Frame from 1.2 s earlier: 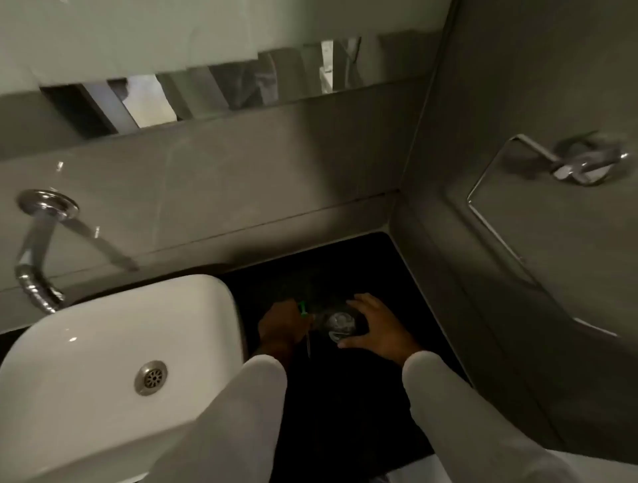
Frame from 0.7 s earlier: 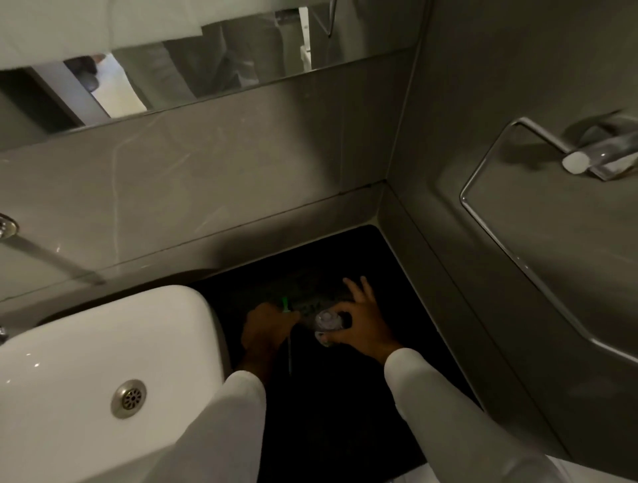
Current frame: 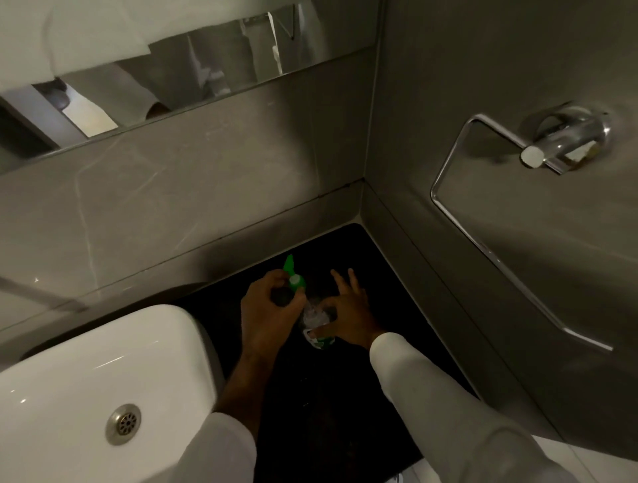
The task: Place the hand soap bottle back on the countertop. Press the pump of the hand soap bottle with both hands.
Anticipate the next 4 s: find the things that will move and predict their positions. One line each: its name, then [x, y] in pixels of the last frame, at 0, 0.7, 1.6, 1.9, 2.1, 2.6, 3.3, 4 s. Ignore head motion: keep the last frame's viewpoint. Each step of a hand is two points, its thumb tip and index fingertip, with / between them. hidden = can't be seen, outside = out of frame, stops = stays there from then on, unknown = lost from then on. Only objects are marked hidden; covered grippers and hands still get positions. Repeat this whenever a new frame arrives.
green soap bottle pump: [294, 277] [316, 304] [315, 302] [319, 305] [312, 304] [310, 304] [316, 315] [322, 334]
left hand: [301, 292]/[292, 275] [314, 320]/[306, 294] [325, 318]/[298, 288] [324, 318]/[309, 295] [320, 312]/[313, 313] [326, 314]/[317, 312] [317, 305]/[318, 301] [323, 328]/[313, 325]
right hand: [311, 331]/[320, 318] [314, 334]/[322, 316] [314, 335]/[320, 319] [316, 332]/[323, 320] [314, 333]/[321, 320] [317, 332]/[321, 317] [316, 336]/[319, 316] [317, 349]/[321, 328]

